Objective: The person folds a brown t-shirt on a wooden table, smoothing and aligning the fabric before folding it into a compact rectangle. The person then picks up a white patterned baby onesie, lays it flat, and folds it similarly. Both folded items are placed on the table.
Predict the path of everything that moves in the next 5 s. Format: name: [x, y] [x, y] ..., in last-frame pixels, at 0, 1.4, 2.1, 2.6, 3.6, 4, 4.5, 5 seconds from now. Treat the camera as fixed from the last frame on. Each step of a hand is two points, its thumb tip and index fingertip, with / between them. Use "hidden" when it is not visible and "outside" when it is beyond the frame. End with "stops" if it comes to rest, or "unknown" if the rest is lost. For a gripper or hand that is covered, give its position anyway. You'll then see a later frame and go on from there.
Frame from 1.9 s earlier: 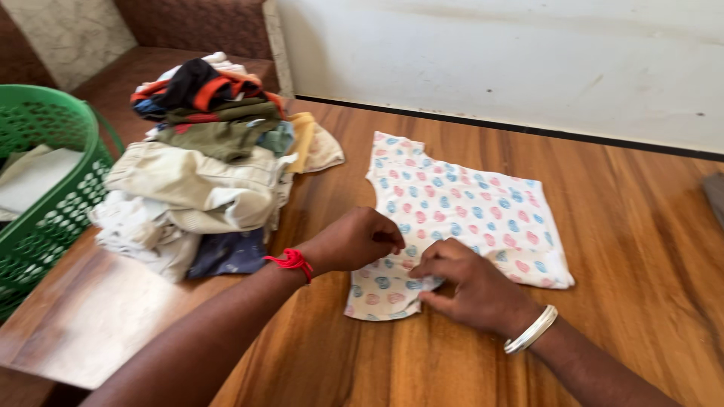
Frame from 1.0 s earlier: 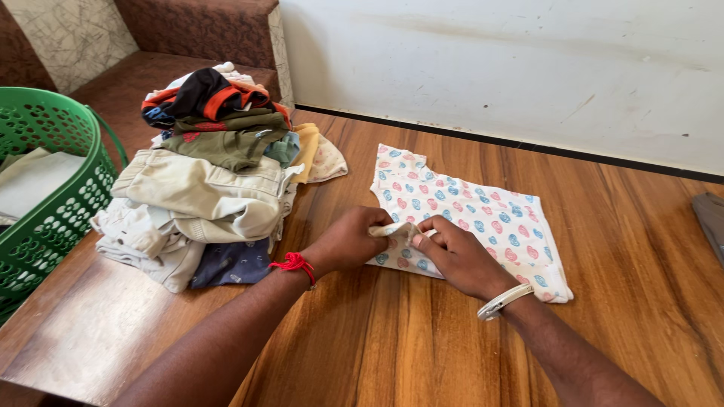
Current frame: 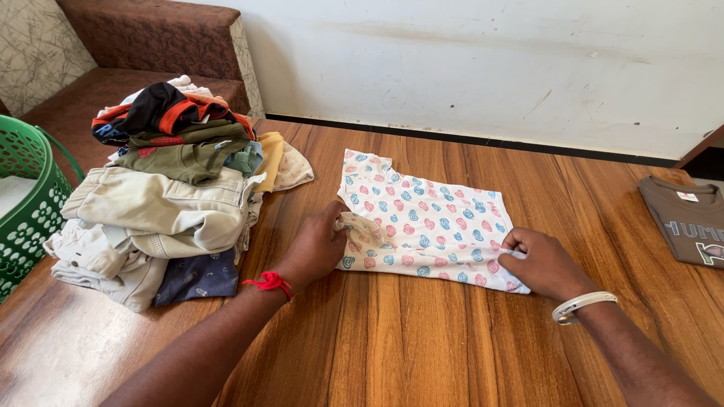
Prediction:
white baby onesie with pink and blue pattern: [428, 224] [430, 229] [420, 229] [433, 229] [418, 224] [433, 226] [430, 224] [407, 229]
left hand: [345, 232]/[347, 213] [386, 262]/[379, 233] [393, 271]/[368, 224] [409, 264]/[403, 219] [330, 232]/[317, 224] [350, 223]/[343, 218] [390, 243]/[379, 211] [373, 258]/[362, 223]
right hand: [501, 262]/[507, 257] [403, 277]/[396, 261] [493, 263]/[513, 233] [389, 249]/[406, 222] [440, 251]/[464, 223] [377, 238]/[387, 235] [402, 253]/[425, 220] [444, 264]/[488, 237]

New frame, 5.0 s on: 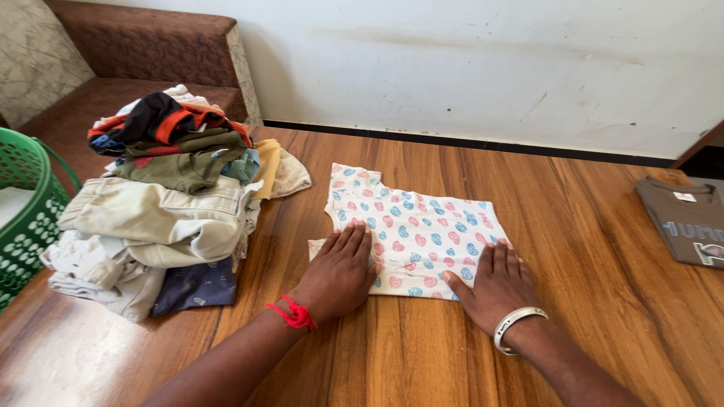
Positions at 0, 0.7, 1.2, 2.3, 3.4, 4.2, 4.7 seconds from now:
white baby onesie with pink and blue pattern: [409, 237] [418, 244] [416, 251] [426, 263] [415, 259] [429, 260] [416, 262]
left hand: [376, 266]/[366, 231] [453, 253]/[445, 218] [362, 188]/[366, 164] [362, 255]/[345, 245] [389, 248]/[337, 205] [407, 250]/[398, 215] [400, 246]/[392, 217]
right hand: [447, 272]/[490, 244] [484, 217]/[482, 195] [483, 219]/[483, 210] [501, 256]/[501, 249] [461, 245]/[492, 217] [399, 239]/[413, 218] [464, 261]/[487, 227]

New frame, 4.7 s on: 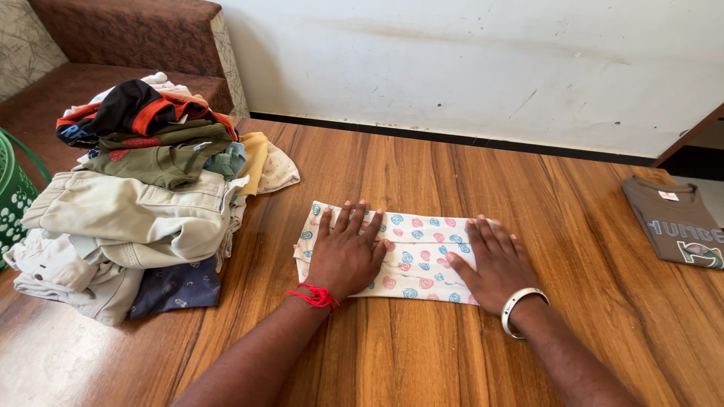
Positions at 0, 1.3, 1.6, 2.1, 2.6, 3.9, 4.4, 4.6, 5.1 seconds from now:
white baby onesie with pink and blue pattern: [402, 257] [420, 257] [420, 255] [397, 257] [397, 255] [359, 247] [350, 249] [348, 251] [398, 243]
left hand: [385, 241]/[376, 211] [357, 240]/[331, 191] [371, 245]/[322, 198] [457, 268]/[434, 222] [455, 249]/[439, 217] [318, 220]/[339, 219] [390, 234]/[373, 209] [355, 237]/[338, 213] [392, 233]/[380, 204]
right hand: [449, 255]/[472, 220] [346, 261]/[359, 229] [353, 252]/[363, 220] [466, 237]/[501, 237] [470, 228]/[484, 230] [358, 235]/[361, 214] [342, 270]/[346, 220] [338, 278]/[351, 220] [393, 258]/[405, 210]

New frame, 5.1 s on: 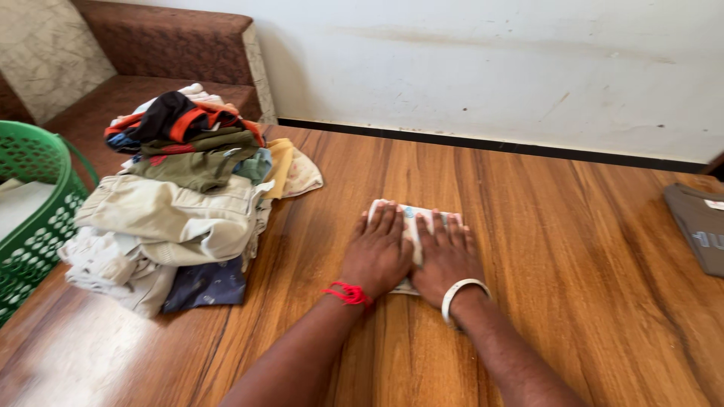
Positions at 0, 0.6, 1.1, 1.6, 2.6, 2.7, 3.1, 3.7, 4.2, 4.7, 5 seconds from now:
white baby onesie with pink and blue pattern: [414, 246] [437, 251] [423, 247] [430, 252] [421, 248] [422, 247] [427, 254] [420, 247] [435, 248] [428, 250] [428, 251]
left hand: [409, 237]/[397, 208] [434, 251]/[406, 209] [437, 260]/[401, 206] [425, 259]/[391, 210] [425, 277]/[405, 225] [425, 289]/[398, 223] [408, 278]/[375, 219] [421, 281]/[390, 229] [439, 243]/[396, 198] [440, 258]/[421, 203] [446, 258]/[403, 200]
right hand: [409, 262]/[422, 214] [472, 242]/[495, 218] [420, 231]/[441, 208] [447, 246]/[482, 218] [431, 266]/[448, 229] [436, 271]/[458, 230] [469, 282]/[501, 245] [434, 276]/[459, 238] [450, 296]/[493, 243] [404, 228]/[426, 197] [433, 226]/[464, 199]

